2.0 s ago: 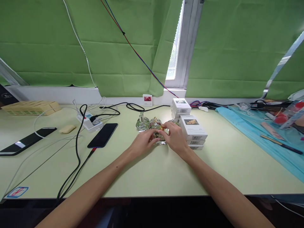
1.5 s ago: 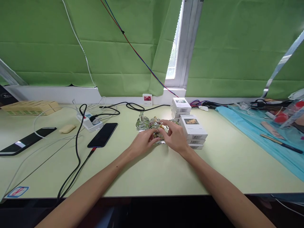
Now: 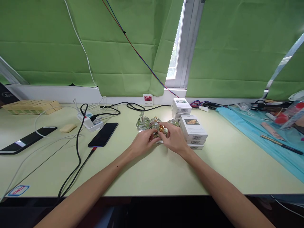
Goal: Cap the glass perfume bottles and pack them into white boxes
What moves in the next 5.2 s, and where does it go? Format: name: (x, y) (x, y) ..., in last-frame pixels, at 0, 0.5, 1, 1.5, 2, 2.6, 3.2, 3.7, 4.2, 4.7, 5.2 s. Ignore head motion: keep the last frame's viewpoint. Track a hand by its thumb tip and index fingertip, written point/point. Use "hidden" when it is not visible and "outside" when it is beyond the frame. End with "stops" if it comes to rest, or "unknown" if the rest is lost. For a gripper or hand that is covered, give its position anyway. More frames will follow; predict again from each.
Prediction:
right hand: (161, 132)/(158, 126) (161, 131)/(158, 128) (159, 132)/(161, 130) (160, 131)/(161, 130) (160, 131)/(161, 130) (158, 131)/(162, 131) (158, 131)/(162, 131) (161, 131)/(159, 125) (159, 131)/(160, 130) stops

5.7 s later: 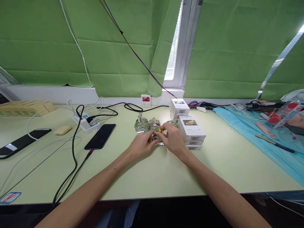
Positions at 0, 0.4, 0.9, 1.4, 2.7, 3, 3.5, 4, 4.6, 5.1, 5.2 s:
gold cylindrical cap: hidden hidden hidden hidden (145, 136) (145, 136) (145, 137) (146, 140) (146, 141) (149, 142) (150, 142)
silver cylindrical cap: hidden hidden hidden hidden hidden (141, 133) (143, 134) (144, 136) (145, 138) (148, 138) (149, 138)
left hand: (158, 140)/(154, 141) (158, 140)/(154, 141) (160, 140)/(156, 138) (161, 141)/(157, 138) (141, 131)/(139, 132) (143, 132)/(140, 135) (147, 137)/(140, 139) (147, 140)/(141, 140) (148, 144)/(142, 142) (151, 145)/(146, 139) (152, 145)/(147, 137)
right hand: (158, 132)/(160, 132) (157, 131)/(159, 127) (163, 126)/(161, 126) (160, 128)/(159, 130) (153, 141)/(155, 133) (154, 142)/(154, 131) (153, 142)/(154, 131) (156, 140)/(156, 129) (159, 136)/(161, 127) stops

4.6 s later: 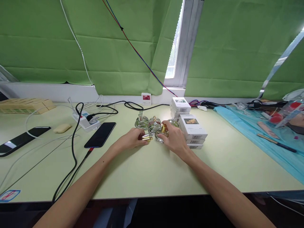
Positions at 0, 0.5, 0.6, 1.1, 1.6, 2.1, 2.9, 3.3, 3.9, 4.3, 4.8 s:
round glass perfume bottle: (161, 136) (162, 134) (162, 135) (162, 134) (161, 134) (157, 138) (152, 147) (151, 148) (144, 144) (140, 139) (138, 131)
gold spray top: (164, 128) (165, 127) (165, 127) (165, 126) (164, 127) (158, 131) (153, 138) (151, 139) (142, 136) (137, 131) (137, 125)
gold cylindrical cap: (147, 139) (149, 140) (150, 140) (154, 140) (156, 141) hidden hidden hidden (155, 142) stops
left hand: (149, 142)/(142, 141) (152, 144)/(146, 137) (153, 144)/(147, 135) (157, 142)/(149, 130) (157, 141)/(150, 126) (157, 138)/(155, 135) (154, 146)/(151, 146) (152, 148)/(149, 147) (143, 145)/(138, 142) (139, 138)/(135, 138) (140, 130)/(134, 130)
right hand: (159, 134)/(161, 125) (160, 133)/(162, 124) (160, 133)/(162, 124) (160, 132)/(162, 124) (158, 133)/(161, 122) (155, 138)/(156, 123) (149, 148)/(149, 132) (148, 150)/(148, 135) (149, 150)/(147, 134) (153, 147)/(148, 136) (152, 147)/(149, 141)

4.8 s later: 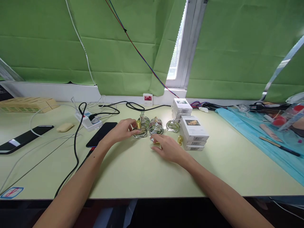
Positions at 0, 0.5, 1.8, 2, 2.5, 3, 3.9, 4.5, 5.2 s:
left hand: (142, 131)/(135, 130) (139, 132)/(135, 127) (142, 131)/(137, 125) (144, 126)/(138, 120) (152, 130)/(149, 134) (157, 144)/(156, 139) (157, 143)/(153, 143) stops
right hand: (154, 147)/(150, 141) (153, 147)/(151, 142) (153, 147)/(150, 144) (153, 147)/(150, 143) (160, 136)/(157, 134) (164, 134)/(161, 131) (163, 139)/(158, 140) (163, 140)/(158, 142) (163, 140)/(160, 142)

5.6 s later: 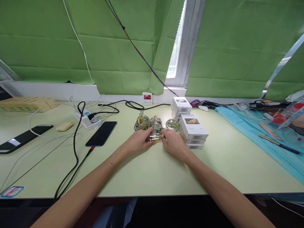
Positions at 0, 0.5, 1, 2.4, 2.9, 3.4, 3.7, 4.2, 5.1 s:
left hand: (155, 141)/(152, 138) (156, 140)/(150, 138) (157, 142)/(152, 138) (158, 142)/(154, 139) (159, 142)/(152, 137) (159, 142)/(155, 136) (160, 139)/(155, 136) (156, 137)/(154, 140) (153, 142)/(151, 144)
right hand: (162, 137)/(159, 137) (163, 132)/(161, 126) (162, 133)/(161, 125) (164, 135)/(160, 124) (164, 135)/(158, 123) (163, 136)/(158, 124) (163, 135)/(160, 124) (163, 133)/(160, 133) (159, 141)/(157, 139)

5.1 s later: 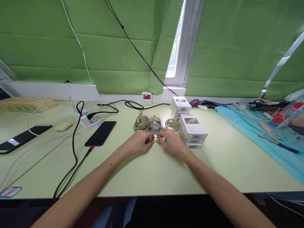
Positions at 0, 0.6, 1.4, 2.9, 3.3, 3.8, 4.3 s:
silver cylindrical cap: (156, 136) (155, 135) hidden (156, 133) (157, 131) (158, 122) (156, 117)
left hand: (152, 142)/(151, 144) (152, 138)/(150, 141) (156, 137)/(158, 135) (153, 132)/(150, 125) (154, 133)/(151, 127) (154, 133)/(150, 128) (154, 133)/(151, 131)
right hand: (158, 140)/(157, 139) (158, 138)/(157, 137) (156, 135)/(154, 138) (157, 135)/(153, 133) (157, 132)/(153, 130) (159, 122)/(156, 121) (157, 115)/(154, 115)

